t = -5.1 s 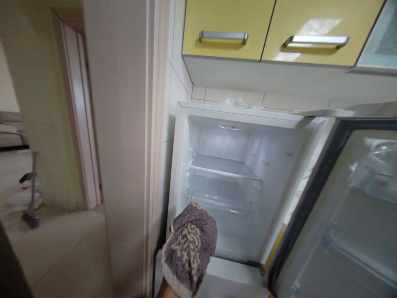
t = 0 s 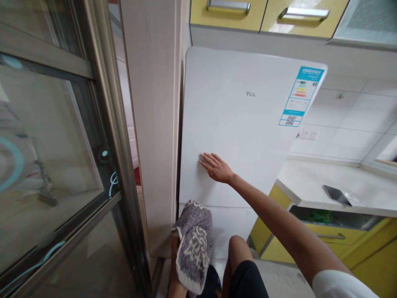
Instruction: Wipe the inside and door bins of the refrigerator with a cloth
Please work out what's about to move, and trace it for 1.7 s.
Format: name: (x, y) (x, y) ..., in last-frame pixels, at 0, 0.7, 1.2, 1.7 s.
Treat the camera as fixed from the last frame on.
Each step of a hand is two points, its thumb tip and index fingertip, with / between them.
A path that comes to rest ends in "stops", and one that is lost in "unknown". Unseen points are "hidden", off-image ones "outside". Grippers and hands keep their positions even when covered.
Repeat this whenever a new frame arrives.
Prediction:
right hand: (209, 171)/(200, 162) (208, 171)/(200, 160) (232, 192)/(226, 189) (245, 229)/(240, 200)

